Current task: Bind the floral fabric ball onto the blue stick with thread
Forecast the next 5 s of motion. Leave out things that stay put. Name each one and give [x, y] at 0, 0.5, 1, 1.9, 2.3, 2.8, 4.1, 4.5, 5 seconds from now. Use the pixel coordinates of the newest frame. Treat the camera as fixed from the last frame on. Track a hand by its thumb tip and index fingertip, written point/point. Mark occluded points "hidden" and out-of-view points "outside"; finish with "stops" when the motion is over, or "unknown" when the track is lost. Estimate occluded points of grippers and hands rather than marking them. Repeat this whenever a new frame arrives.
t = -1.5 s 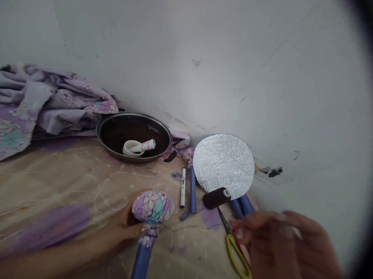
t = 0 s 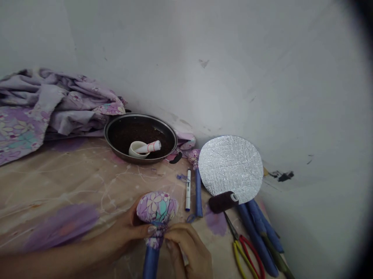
needle with dark thread: [165, 227] [165, 230] [164, 229] [165, 230] [164, 230] [164, 229] [161, 231] [160, 232] [159, 234]
left hand: [153, 228]/[162, 198] [152, 228]/[159, 197] [156, 229]/[160, 196] [154, 228]/[159, 198] [156, 229]/[160, 198] [155, 226]/[160, 197] [153, 223]/[158, 202] [156, 226]/[160, 208] [153, 228]/[157, 214]

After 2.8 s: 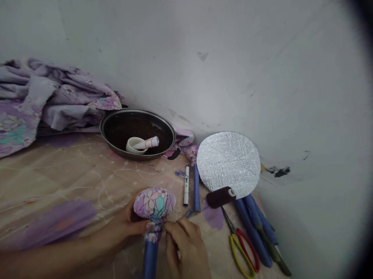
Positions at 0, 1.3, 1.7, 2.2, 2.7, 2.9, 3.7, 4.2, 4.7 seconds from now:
left hand: [154, 221]/[158, 192] [151, 218]/[156, 197] [154, 220]/[158, 204] [151, 222]/[155, 209] [152, 222]/[153, 213] [153, 221]/[152, 213] [154, 219]/[155, 213] [156, 222]/[156, 211] [157, 220]/[160, 206]
right hand: [174, 240]/[157, 233] [169, 234]/[156, 233] [165, 229]/[154, 234] [161, 225]/[152, 235] [161, 224]/[152, 235] [161, 224]/[154, 234] [164, 217]/[163, 227] [166, 220]/[159, 232] [167, 217]/[161, 233]

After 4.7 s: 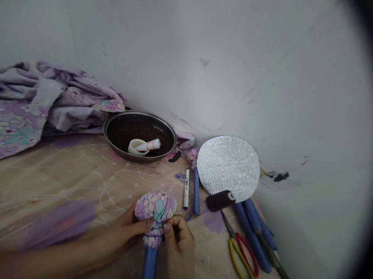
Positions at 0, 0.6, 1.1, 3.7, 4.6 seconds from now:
needle with dark thread: [163, 225] [165, 226] [159, 222] [175, 213] [164, 230]
left hand: [157, 222]/[160, 208] [159, 224]/[160, 199] [157, 225]/[160, 199] unknown
right hand: [167, 219]/[161, 235] [169, 225]/[160, 233] [170, 220]/[155, 230] [181, 208]/[174, 217] [172, 235]/[160, 236]

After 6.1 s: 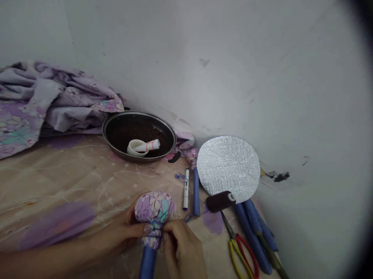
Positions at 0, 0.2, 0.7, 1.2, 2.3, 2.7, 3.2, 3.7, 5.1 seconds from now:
left hand: [150, 229]/[162, 200] [150, 230]/[162, 201] [152, 229]/[160, 200] [150, 223]/[158, 198] [154, 225]/[159, 212] [155, 224]/[156, 214] [151, 222]/[159, 201] [153, 221]/[157, 199] [153, 220]/[159, 208]
right hand: [169, 238]/[158, 239] [169, 235]/[158, 239] [167, 237]/[155, 239] [167, 232]/[155, 232] [165, 231]/[155, 235] [165, 226]/[156, 231] [165, 228]/[157, 238] [165, 230]/[155, 235] [164, 226]/[154, 235]

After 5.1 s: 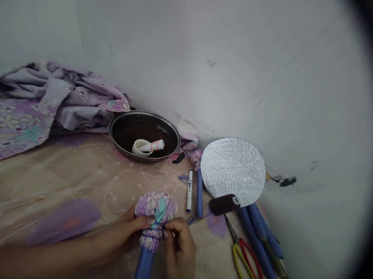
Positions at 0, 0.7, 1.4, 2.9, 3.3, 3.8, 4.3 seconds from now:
needle with dark thread: [163, 228] [164, 227] [159, 223] [246, 238] [170, 233] [165, 228] [164, 229]
left hand: [157, 221]/[162, 209] [159, 226]/[163, 200] [160, 228]/[161, 197] [152, 226]/[157, 196] [159, 225]/[165, 201] [159, 226]/[164, 199] [153, 226]/[159, 196]
right hand: [167, 227]/[157, 235] [170, 229]/[161, 232] [168, 222]/[157, 232] [299, 240]/[299, 248] [176, 237]/[166, 244] [178, 236]/[162, 237] [175, 241]/[160, 243]

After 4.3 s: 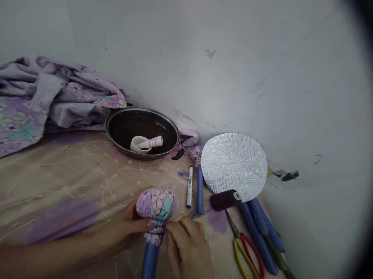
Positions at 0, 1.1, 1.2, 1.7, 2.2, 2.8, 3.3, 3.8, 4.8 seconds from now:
left hand: [153, 222]/[159, 192] [157, 220]/[165, 194] [157, 222]/[165, 197] [157, 222]/[161, 200] [156, 219]/[158, 209] [158, 220]/[160, 204] [157, 220]/[163, 198] [159, 218]/[163, 203] [156, 217]/[161, 195]
right hand: [175, 236]/[161, 239] [171, 229]/[157, 228] [172, 228]/[158, 232] [168, 226]/[160, 234] [167, 226]/[156, 232] [165, 221]/[159, 229] [168, 222]/[161, 229] [170, 220]/[162, 232] [169, 227]/[158, 228]

